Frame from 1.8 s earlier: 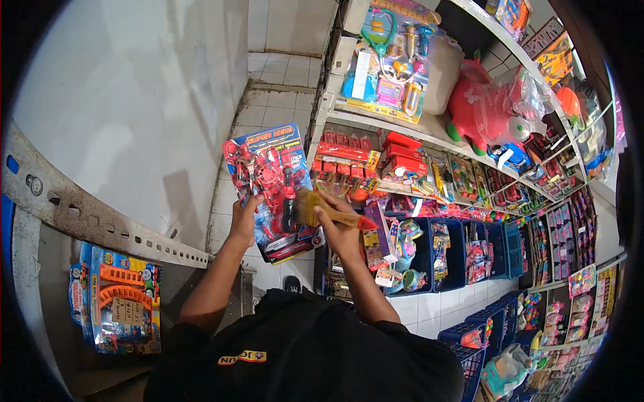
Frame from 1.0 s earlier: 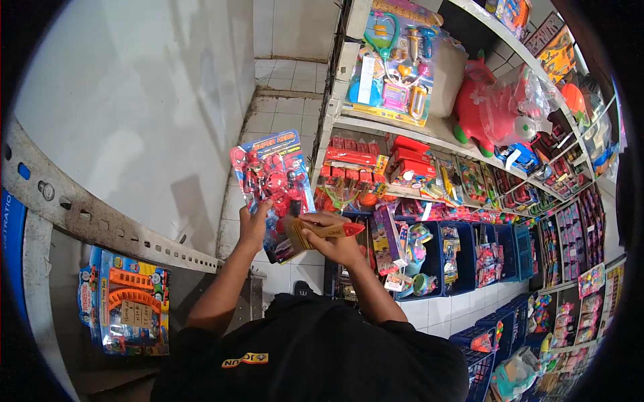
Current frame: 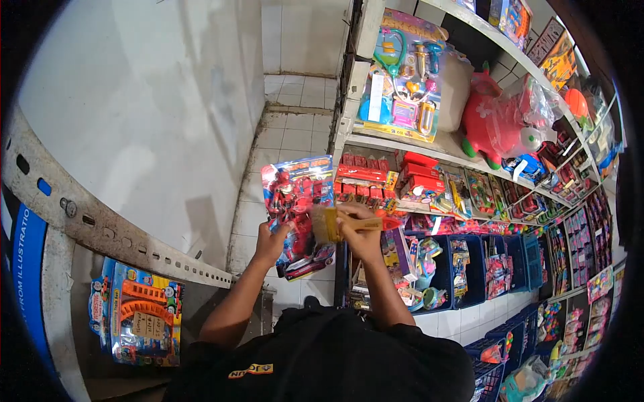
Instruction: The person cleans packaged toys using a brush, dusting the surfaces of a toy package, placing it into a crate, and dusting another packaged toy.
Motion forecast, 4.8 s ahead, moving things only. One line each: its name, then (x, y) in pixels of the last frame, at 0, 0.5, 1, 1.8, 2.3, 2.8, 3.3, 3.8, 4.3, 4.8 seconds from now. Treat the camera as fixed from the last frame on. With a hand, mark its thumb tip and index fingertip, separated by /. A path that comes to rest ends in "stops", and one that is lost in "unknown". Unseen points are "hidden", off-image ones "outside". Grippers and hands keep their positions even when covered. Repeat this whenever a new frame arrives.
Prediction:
red superhero toy blister pack: (300, 216) (299, 218) (311, 226) (301, 218) (304, 243) (309, 225) (291, 215) stops
wooden paintbrush with red tip: (351, 224) (342, 210) (358, 203) (359, 198) (317, 217) (374, 209) (360, 221) (359, 209) (350, 208) (338, 221)
left hand: (292, 224)/(286, 222) (286, 221)/(281, 221) (300, 235)/(299, 235) (293, 227)/(291, 228) (302, 236)/(301, 237) (295, 230)/(296, 233) (273, 221)/(277, 214) (278, 220)/(282, 217) (278, 219)/(279, 222) (282, 221)/(276, 218)
right hand: (339, 220)/(339, 209) (332, 218)/(340, 193) (344, 207)/(350, 190) (351, 202)/(350, 188) (318, 222)/(308, 210) (363, 214)/(365, 200) (354, 230)/(351, 215) (350, 214)/(352, 205) (341, 216)/(340, 205) (337, 230)/(337, 222)

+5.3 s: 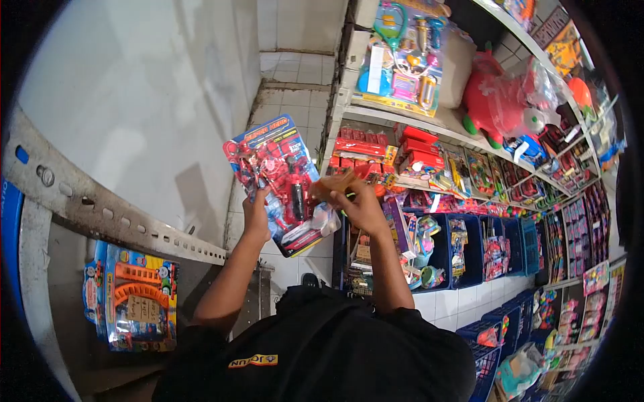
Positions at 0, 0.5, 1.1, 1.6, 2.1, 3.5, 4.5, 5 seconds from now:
red superhero toy blister pack: (281, 185) (267, 179) (268, 177) (281, 177) (268, 178) (269, 173) (270, 171) (275, 166)
wooden paintbrush with red tip: (335, 185) (323, 192) (356, 178) (361, 177) (362, 194) (317, 204) (289, 264) (286, 244)
left hand: (265, 189)/(266, 185) (261, 184)/(263, 185) (255, 183)/(259, 176) (262, 185)/(266, 178) (249, 184)/(258, 175) (267, 187)/(266, 186) (258, 181)/(265, 178) (269, 186)/(271, 194)
right hand: (335, 194)/(332, 184) (314, 204)/(316, 185) (353, 184)/(351, 168) (354, 185)/(351, 171) (355, 198)/(354, 184) (306, 211)/(308, 194) (290, 263)/(276, 245) (287, 245)/(276, 226)

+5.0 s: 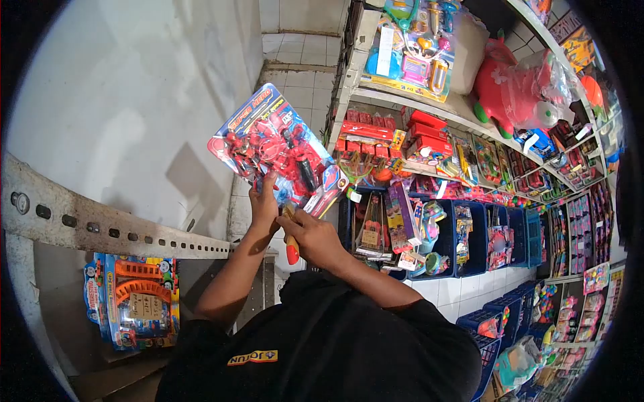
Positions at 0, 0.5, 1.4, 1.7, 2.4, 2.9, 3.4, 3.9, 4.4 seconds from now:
red superhero toy blister pack: (279, 153) (280, 159) (279, 158) (285, 162) (301, 168) (308, 172) (312, 175) (310, 173) (319, 180)
wooden paintbrush with red tip: (291, 236) (294, 232) (321, 226) (344, 195) (333, 194) (325, 204) (352, 194) (343, 197) (359, 188)
left hand: (273, 174)/(275, 182) (266, 170)/(276, 169) (267, 173)/(272, 169) (277, 172)/(282, 169) (271, 169)/(288, 184) (287, 177)/(294, 197) (289, 180)/(293, 200) (290, 179)/(294, 198) (295, 180)/(296, 199)
right hand: (292, 237)/(280, 217) (292, 235)/(285, 218) (307, 234)/(305, 217) (329, 194)/(334, 168) (314, 194)/(325, 181) (316, 209)/(326, 196) (333, 193)/(347, 182) (325, 197)/(338, 188) (352, 185)/(361, 178)

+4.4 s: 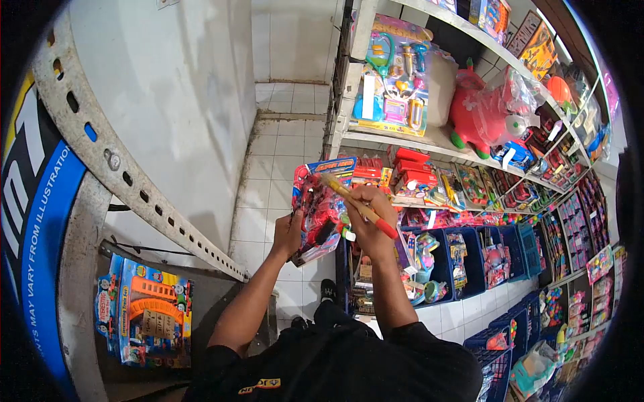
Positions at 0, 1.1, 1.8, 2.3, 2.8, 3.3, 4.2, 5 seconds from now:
red superhero toy blister pack: (320, 209) (324, 215) (328, 218) (317, 209) (307, 204) (307, 202) (313, 207) (294, 196)
wooden paintbrush with red tip: (355, 204) (367, 215) (379, 224) (377, 224) (376, 229) (380, 228) (364, 235) (364, 211)
left hand: (300, 209)/(301, 227) (302, 214)/(300, 231) (301, 217)/(299, 234) (288, 208)/(290, 226) (273, 200)/(294, 204) (274, 202)/(296, 199) (282, 206)/(297, 213) (264, 201)/(281, 200)
right hand: (349, 203)/(356, 196) (356, 221)/(363, 211) (372, 225)/(378, 216) (367, 226)/(374, 218) (365, 229)/(374, 221) (373, 222)/(382, 219) (356, 235)/(363, 230) (356, 211)/(362, 206)

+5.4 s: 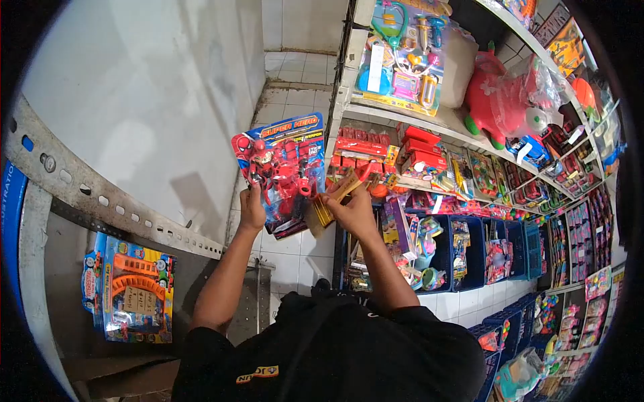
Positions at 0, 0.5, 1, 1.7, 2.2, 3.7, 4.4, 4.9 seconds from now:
red superhero toy blister pack: (283, 174) (271, 165) (266, 167) (278, 172) (293, 182) (309, 209) (310, 208) (305, 194)
wooden paintbrush with red tip: (336, 197) (329, 204) (340, 193) (366, 188) (361, 187) (357, 178) (363, 173) (368, 179)
left hand: (254, 184)/(265, 189) (244, 175)/(260, 181) (234, 173)/(252, 168) (244, 174)/(263, 172) (264, 175)/(280, 186) (297, 198)/(288, 218) (295, 194)/(287, 216) (278, 181)/(282, 206)
right hand: (327, 199)/(336, 190) (322, 203)/(330, 194) (331, 196)/(337, 187) (357, 192)/(364, 182) (353, 188)/(362, 180) (343, 182)/(348, 171) (353, 175)/(358, 165) (360, 181)/(365, 170)

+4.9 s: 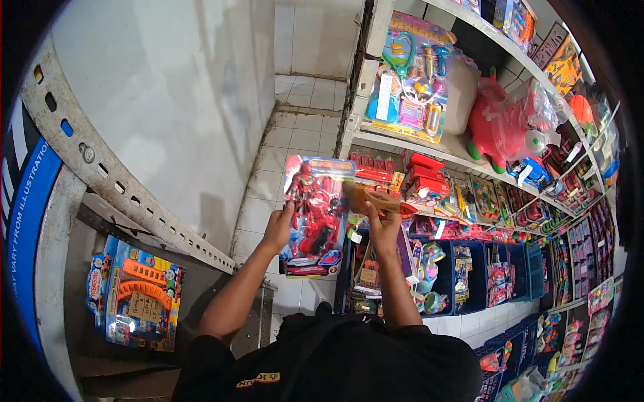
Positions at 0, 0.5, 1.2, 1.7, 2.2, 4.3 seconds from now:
red superhero toy blister pack: (316, 215) (306, 204) (296, 198) (301, 194) (292, 194) hidden
wooden paintbrush with red tip: (376, 202) (373, 216) (344, 251) (323, 247) (308, 267) hidden
left hand: (291, 202)/(294, 226) (276, 196)/(292, 206) (268, 195)/(284, 208) (276, 201)/(291, 216) (260, 197)/(280, 193) unknown
right hand: (369, 204)/(374, 194) (363, 215)/(371, 208) (331, 249)/(341, 242) (311, 247)/(323, 238) (297, 266)/(308, 256) unknown

